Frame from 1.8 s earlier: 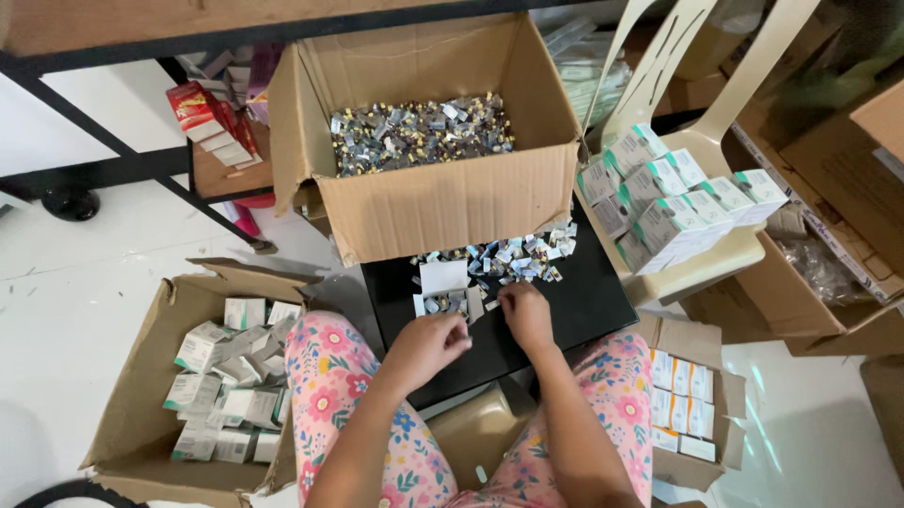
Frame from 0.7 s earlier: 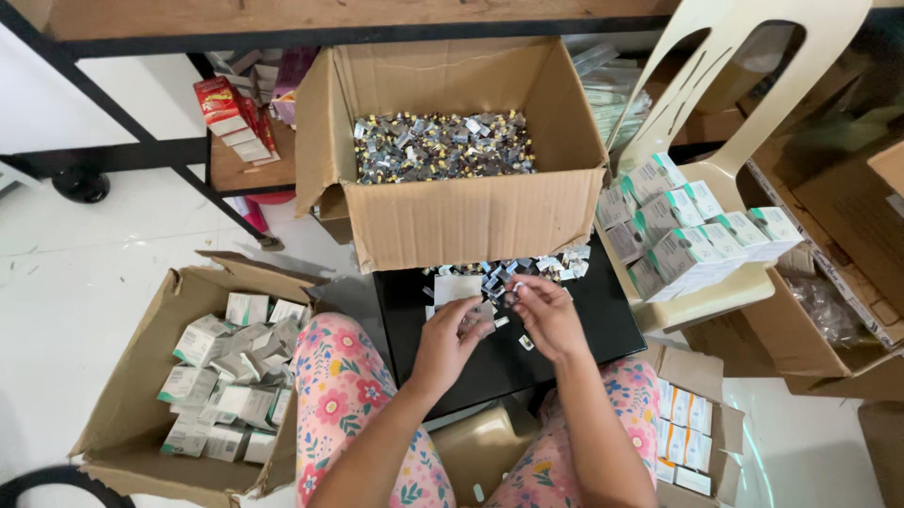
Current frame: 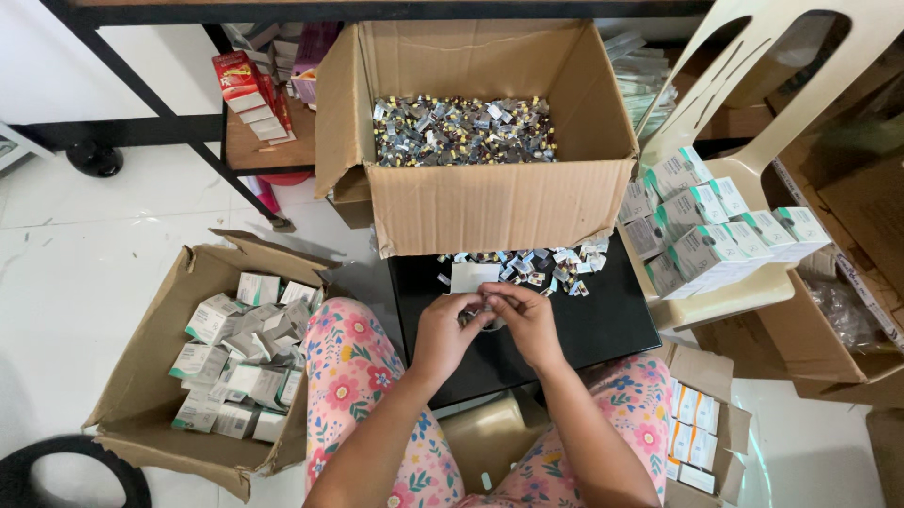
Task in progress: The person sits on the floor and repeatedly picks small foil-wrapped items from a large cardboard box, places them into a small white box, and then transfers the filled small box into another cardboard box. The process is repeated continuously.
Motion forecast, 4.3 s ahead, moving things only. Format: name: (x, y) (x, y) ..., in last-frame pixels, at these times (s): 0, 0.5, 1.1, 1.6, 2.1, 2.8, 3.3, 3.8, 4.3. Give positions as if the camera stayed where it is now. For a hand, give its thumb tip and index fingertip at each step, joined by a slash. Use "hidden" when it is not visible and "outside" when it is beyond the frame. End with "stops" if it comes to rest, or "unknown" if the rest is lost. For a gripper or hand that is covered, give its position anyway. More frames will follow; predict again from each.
handful of foil-wrapped capsules: hidden hidden hidden (569, 261) (566, 268) (567, 286) (561, 291) (710, 323) (840, 371)
left hand: (491, 315)/(483, 299) (453, 300)/(448, 288) (534, 314)/(537, 296) (561, 274)/(563, 244) (550, 260)/(545, 263) (588, 295)/(582, 292) (569, 285)/(565, 276) (722, 327)/(717, 315) (849, 362)/(845, 350)
right hand: (491, 300)/(484, 288) (484, 302)/(477, 287) (539, 313)/(540, 300) (544, 335)/(587, 281) (565, 304)/(563, 296) (589, 295)/(596, 288) (592, 286)/(594, 290) (729, 329)/(728, 335) (881, 398)/(887, 397)

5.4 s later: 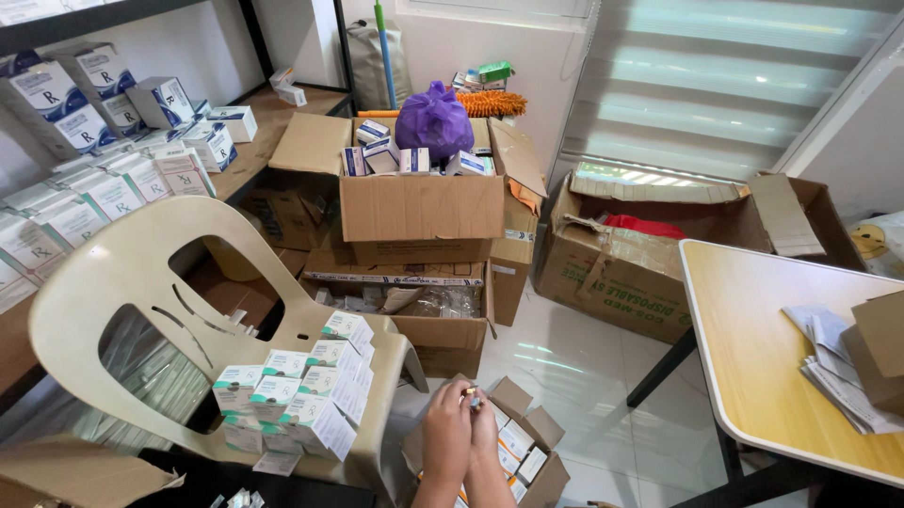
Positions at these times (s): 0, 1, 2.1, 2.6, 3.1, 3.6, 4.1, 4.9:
handful of foil-wrapped capsules: (472, 397) outside outside outside hidden hidden hidden hidden
left hand: (469, 397)/(466, 389) outside outside outside outside outside outside outside
right hand: (477, 387)/(467, 390) (239, 487)/outside outside outside outside outside outside outside

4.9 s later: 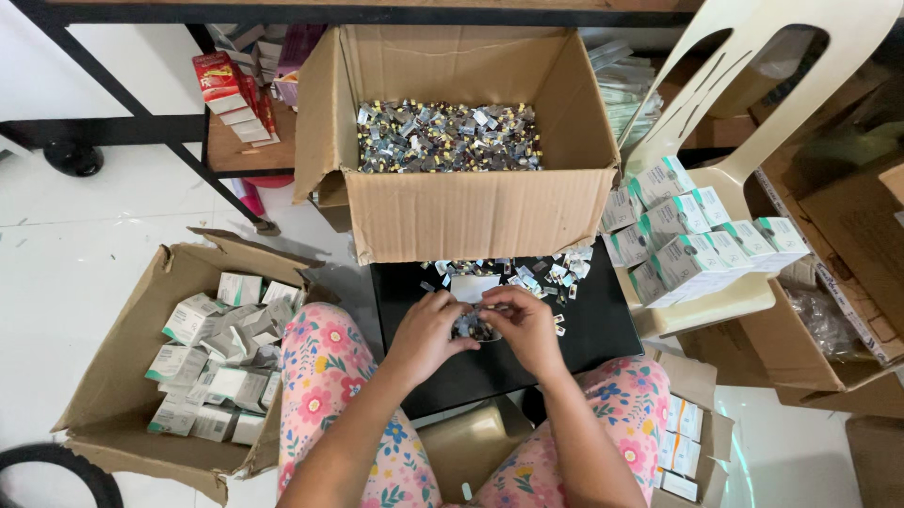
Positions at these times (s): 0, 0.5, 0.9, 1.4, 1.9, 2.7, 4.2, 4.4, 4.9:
foil-wrapped capsule: hidden hidden hidden hidden hidden hidden (420, 277) (428, 301) (450, 311)
left hand: (476, 345)/(467, 311) (447, 296)/(443, 288) (453, 265)/(449, 249) (465, 259)/(460, 250) (440, 264)/(436, 257) (462, 321)/(463, 305) (422, 275)/(422, 265) (426, 307)/(426, 294) (460, 318)/(456, 301)
right hand: (484, 314)/(485, 302) (483, 318)/(478, 306) (502, 275)/(510, 262) (494, 283)/(492, 274) (509, 305)/(510, 297) (491, 316)/(498, 297) (485, 315)/(490, 306) stops

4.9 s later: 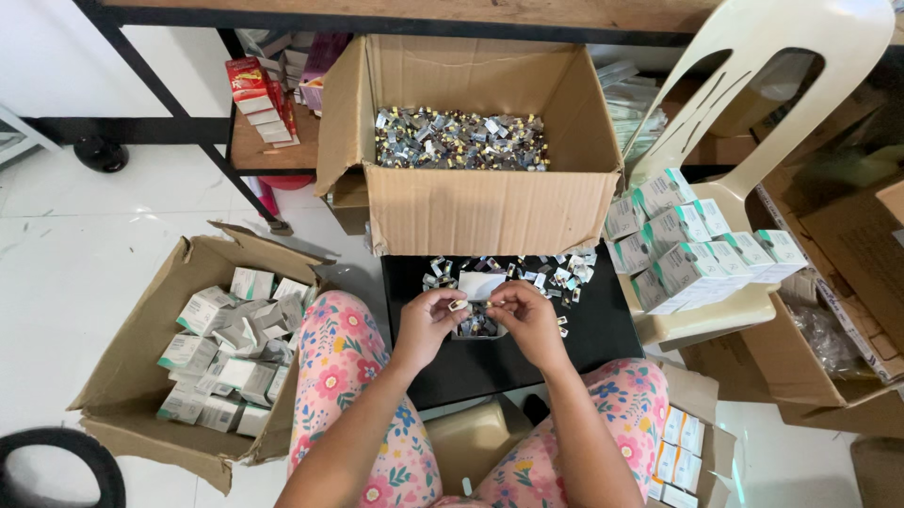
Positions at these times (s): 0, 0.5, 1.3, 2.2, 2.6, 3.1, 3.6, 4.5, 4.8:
left hand: (467, 311)/(464, 296) (473, 313)/(476, 302) (488, 324)/(495, 316) (441, 303)/(452, 291) (445, 287)/(444, 280) (472, 318)/(478, 299) (449, 292)/(458, 284) (449, 280)/(443, 275) (477, 313)/(472, 298)
right hand: (491, 311)/(492, 301) (496, 307)/(495, 300) (546, 275)/(546, 262) (519, 288)/(521, 280) (504, 307)/(505, 296) (519, 276)/(520, 271) (503, 286)/(495, 272) (508, 302)/(509, 294) (539, 287)/(539, 277)

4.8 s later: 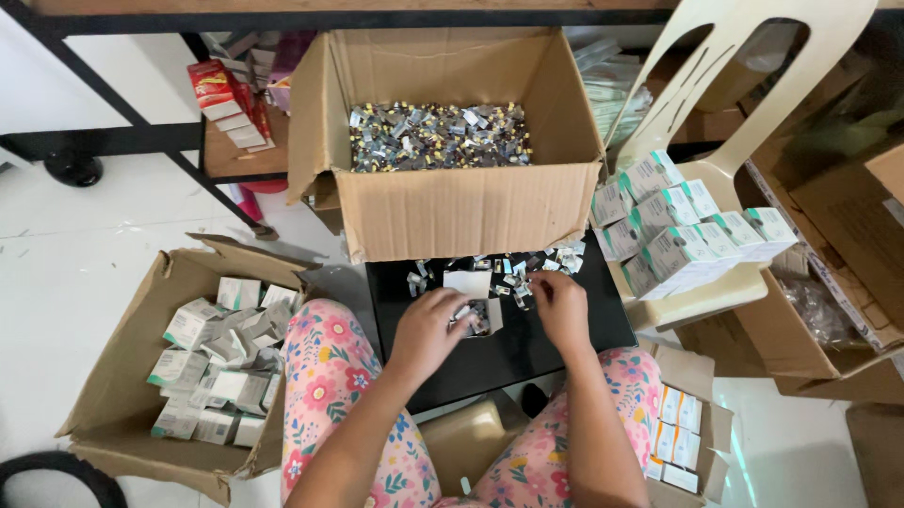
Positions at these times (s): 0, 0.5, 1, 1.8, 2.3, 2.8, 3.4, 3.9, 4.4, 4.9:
foil-wrapped capsule: hidden hidden (424, 280) (421, 285) (453, 300) hidden hidden hidden hidden hidden
left hand: (470, 316)/(464, 300) (429, 302)/(433, 298) (432, 298)/(433, 296) (428, 294)/(416, 282) (452, 308)/(444, 302) (429, 265)/(428, 254) (466, 279)/(460, 274) (441, 273)/(437, 269) (474, 307)/(468, 291) (468, 248)/(466, 241)
right hand: (533, 284)/(533, 274) (512, 295)/(498, 286) (512, 301)/(511, 290) (500, 305)/(505, 296) (484, 330)/(487, 310) (525, 281)/(525, 271) (513, 277)/(512, 268) (499, 303)/(504, 293) (531, 281)/(532, 272) (508, 265)/(506, 255)

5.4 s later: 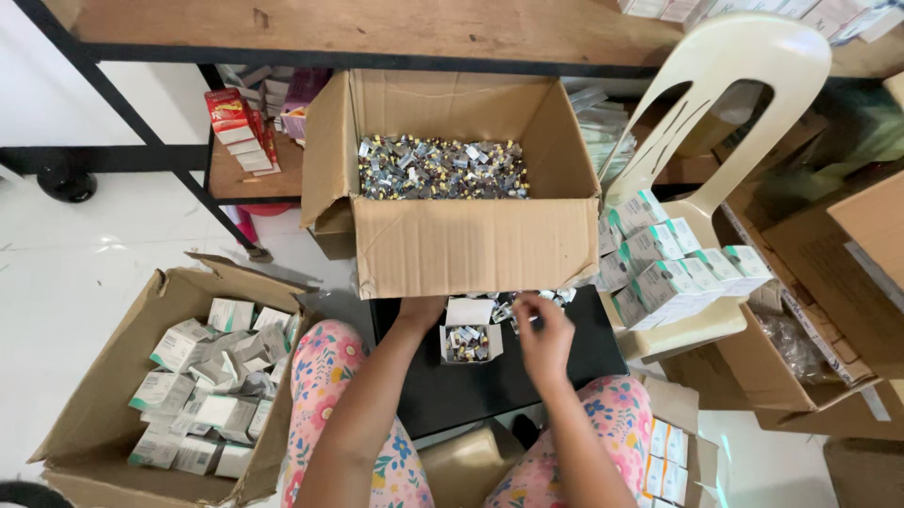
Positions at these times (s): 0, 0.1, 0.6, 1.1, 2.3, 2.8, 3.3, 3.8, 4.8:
left hand: (446, 287)/(445, 270) (435, 290)/(440, 277) (446, 337)/(444, 324) (424, 309)/(418, 300) (451, 348)/(446, 344) (429, 316)/(425, 305) (430, 318)/(425, 308) (425, 324)/(424, 317) (434, 334)/(429, 327)
right hand: (519, 307)/(522, 300) (498, 333)/(500, 325) (516, 313)/(517, 306) (500, 307)/(500, 305) (496, 337)/(492, 327) (503, 319)/(496, 309) (498, 319)/(501, 318) (508, 321)/(509, 311) (473, 346)/(469, 330)

